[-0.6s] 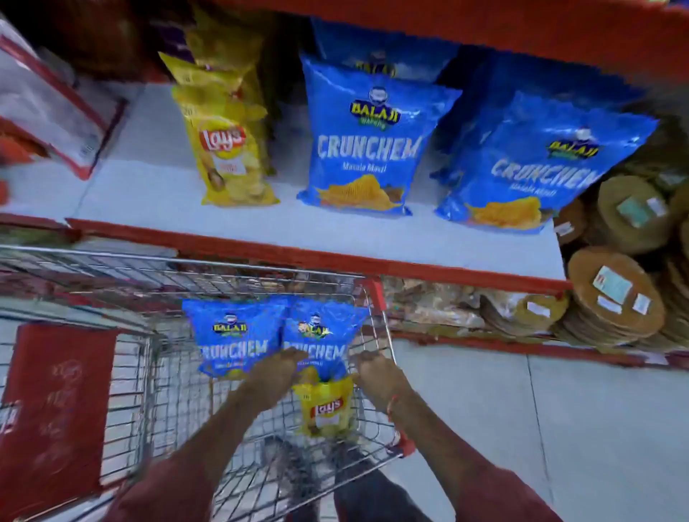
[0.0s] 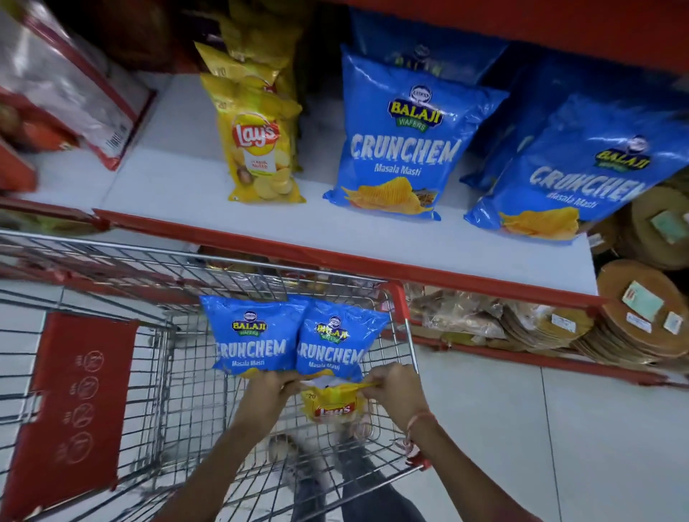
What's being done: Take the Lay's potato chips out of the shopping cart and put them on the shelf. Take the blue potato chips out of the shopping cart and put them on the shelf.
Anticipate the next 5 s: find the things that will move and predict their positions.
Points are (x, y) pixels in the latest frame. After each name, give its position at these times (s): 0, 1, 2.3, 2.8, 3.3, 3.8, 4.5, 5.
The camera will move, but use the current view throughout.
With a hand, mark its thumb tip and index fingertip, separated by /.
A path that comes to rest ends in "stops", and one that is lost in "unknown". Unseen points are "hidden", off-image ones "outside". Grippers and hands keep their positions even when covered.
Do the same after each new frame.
yellow Lay's chips bag: (334, 400) (274, 188) (275, 201) stops
blue Balaji Crunchem chips bag: (252, 337) (252, 337) (232, 360) (341, 280) (446, 209) stops
blue Balaji Crunchem chips bag: (335, 340) (335, 340) (335, 340) (335, 340) (335, 340) (335, 340) (320, 371) (368, 354)
left hand: (310, 382)/(313, 380) (231, 150)/(227, 139) (181, 336)/(193, 332) (265, 214)/(267, 213) (401, 134)/(400, 133) (338, 274)/(339, 261) (285, 336)/(296, 332) (323, 306)/(328, 300)
right hand: (358, 397)/(359, 388) (308, 167)/(317, 155) (288, 339)/(287, 336) (461, 225)/(454, 222) (552, 158)/(551, 155) (392, 277)/(391, 269) (371, 350)/(368, 352) (442, 336)/(443, 332)

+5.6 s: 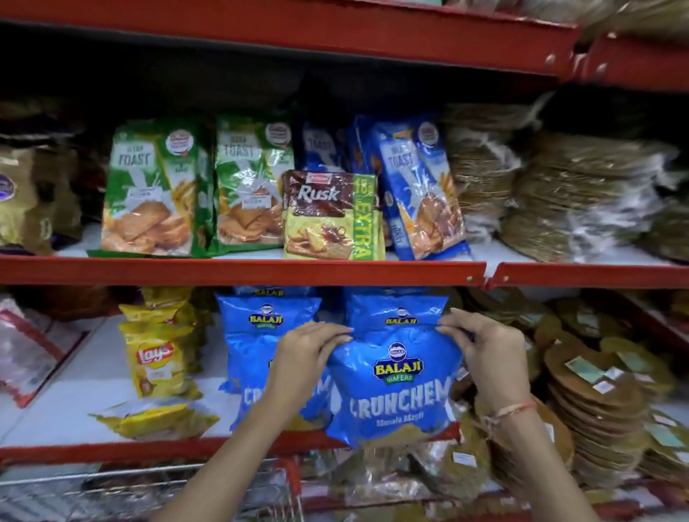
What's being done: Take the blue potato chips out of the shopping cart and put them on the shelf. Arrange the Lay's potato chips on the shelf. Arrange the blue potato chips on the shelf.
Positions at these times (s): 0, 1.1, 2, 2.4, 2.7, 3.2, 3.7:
yellow Lay's chips bag: (156, 420) (156, 420) (139, 385) (135, 389) stops
blue Balaji Crunchem chips bag: (395, 385) (408, 375) (408, 375) (408, 375) (408, 375) (408, 375) (397, 373)
left hand: (349, 338)/(347, 334) (128, 433)/(130, 381) (125, 344)/(104, 318) (226, 330)/(226, 332) (206, 324)/(206, 325) (343, 338)/(328, 297) (345, 341)/(344, 338)
right hand: (446, 332)/(442, 326) (164, 413)/(181, 363) (177, 362)/(197, 341) (322, 337)/(327, 324) (302, 322)/(303, 322) (395, 339)/(404, 319) (431, 324)/(430, 329)

